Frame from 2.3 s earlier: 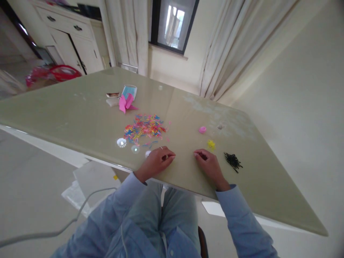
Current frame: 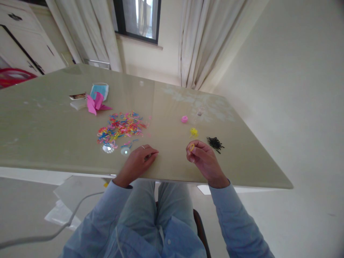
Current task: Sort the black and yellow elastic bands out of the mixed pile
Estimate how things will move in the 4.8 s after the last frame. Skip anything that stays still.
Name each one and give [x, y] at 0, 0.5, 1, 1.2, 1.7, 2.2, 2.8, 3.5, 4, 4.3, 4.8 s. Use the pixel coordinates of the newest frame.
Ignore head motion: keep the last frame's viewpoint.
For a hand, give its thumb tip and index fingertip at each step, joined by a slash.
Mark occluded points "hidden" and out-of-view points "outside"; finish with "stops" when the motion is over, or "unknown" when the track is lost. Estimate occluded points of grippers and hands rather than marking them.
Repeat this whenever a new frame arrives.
yellow elastic band: [192, 148] [196, 134] [196, 134] hidden hidden hidden hidden hidden hidden hidden hidden
yellow elastic band: hidden hidden hidden hidden hidden hidden hidden hidden hidden [130, 128] [173, 149]
left hand: [156, 153]/[158, 155] [156, 153]/[158, 154] [156, 153]/[158, 154] [156, 153]/[158, 154] [156, 154]/[158, 154] [121, 135]/[123, 133] [126, 135]/[126, 134] [125, 134]/[125, 134] [122, 133]/[121, 135] [131, 131]/[130, 137] [176, 152]/[170, 160]
right hand: [190, 148]/[190, 149] [199, 135]/[197, 136] [199, 135]/[196, 135] [199, 136]/[197, 135] [197, 138]/[196, 138] [190, 144]/[186, 143] [188, 145]/[187, 146] stops

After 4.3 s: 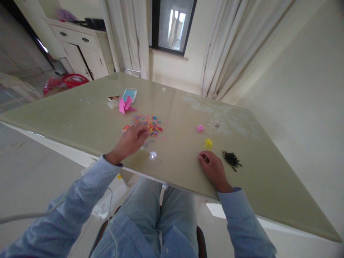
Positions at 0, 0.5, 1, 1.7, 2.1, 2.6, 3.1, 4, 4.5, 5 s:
yellow elastic band: [149, 130] [184, 155] [192, 151] [209, 143] hidden hidden hidden hidden hidden hidden
left hand: [150, 133]/[148, 137] [187, 158]/[180, 165] [193, 155]/[187, 160] [207, 144]/[206, 146] [207, 144]/[205, 146] [185, 151]/[185, 153] [164, 158]/[166, 160] stops
right hand: [201, 157]/[200, 157] [201, 157]/[199, 159] [200, 158]/[199, 159] [198, 160]/[197, 162] [198, 161]/[197, 163] [205, 157]/[202, 154] [199, 150]/[197, 148] [152, 130]/[150, 132] [155, 126]/[153, 129] [158, 123]/[156, 125]

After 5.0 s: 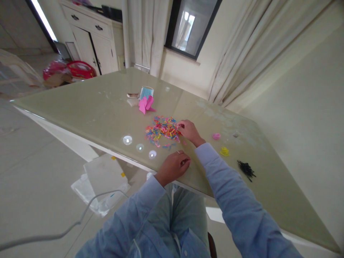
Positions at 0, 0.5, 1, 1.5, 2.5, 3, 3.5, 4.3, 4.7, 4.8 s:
yellow elastic band: hidden hidden hidden hidden [252, 165] [262, 169] [252, 161] [226, 160] stops
right hand: [179, 127]/[176, 128] [176, 130]/[173, 131] [176, 130]/[174, 132] [178, 130]/[176, 132] [254, 171]/[251, 173] [264, 175]/[260, 177] [255, 165]/[251, 167] [224, 163]/[224, 160] stops

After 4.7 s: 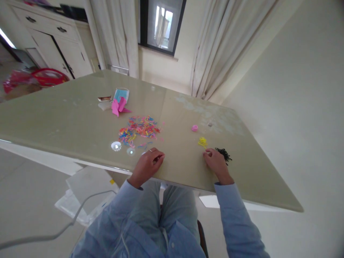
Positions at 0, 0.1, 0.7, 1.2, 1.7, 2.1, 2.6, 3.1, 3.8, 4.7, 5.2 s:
left hand: [163, 156]/[164, 158] [163, 156]/[164, 158] [163, 156]/[164, 158] [148, 143]/[149, 141] [144, 134]/[145, 135] [149, 135]/[150, 136] [149, 135]/[149, 137] [140, 134]/[144, 132] [141, 136]/[142, 133] [139, 137]/[139, 136] [140, 137]/[140, 139]
right hand: [204, 153]/[203, 151] [205, 152]/[203, 151] [206, 152]/[205, 150] [204, 157]/[201, 157] stops

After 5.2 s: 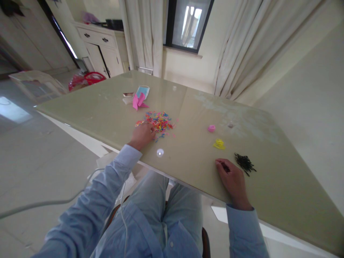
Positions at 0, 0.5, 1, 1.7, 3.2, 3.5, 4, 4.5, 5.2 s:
yellow elastic band: hidden [157, 130] [169, 138] [192, 150] hidden hidden hidden hidden hidden
left hand: [153, 130]/[153, 132] [156, 131]/[156, 132] [168, 141]/[166, 140] [190, 149]/[187, 148] [207, 143]/[208, 144] [183, 150]/[184, 152] [174, 153]/[176, 155] stops
right hand: [218, 162]/[216, 162] [218, 162]/[216, 162] [218, 162]/[216, 162] [219, 163]/[215, 161] [218, 163]/[214, 162] [217, 162]/[215, 162] [189, 147]/[188, 147] [161, 128]/[160, 130] [164, 119]/[165, 120]

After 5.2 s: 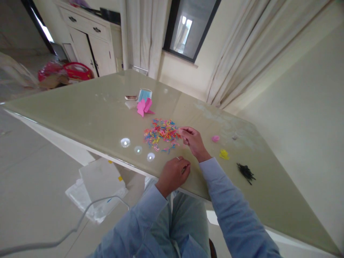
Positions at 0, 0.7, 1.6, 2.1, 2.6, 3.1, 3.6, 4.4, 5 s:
yellow elastic band: [178, 132] [229, 156] [265, 174] [254, 166] [231, 153] hidden hidden hidden hidden
left hand: [189, 165]/[190, 168] [188, 165]/[189, 166] [190, 166]/[188, 165] [189, 166]/[188, 165] [190, 165]/[188, 165] [189, 165]/[189, 166] [171, 144]/[169, 143] [155, 139]/[156, 138] [158, 137]/[158, 137]
right hand: [180, 131]/[179, 131] [233, 157]/[229, 158] [266, 170]/[260, 173] [258, 164]/[253, 167] [234, 152]/[232, 152] [229, 157]/[225, 157] [216, 166]/[211, 165] stops

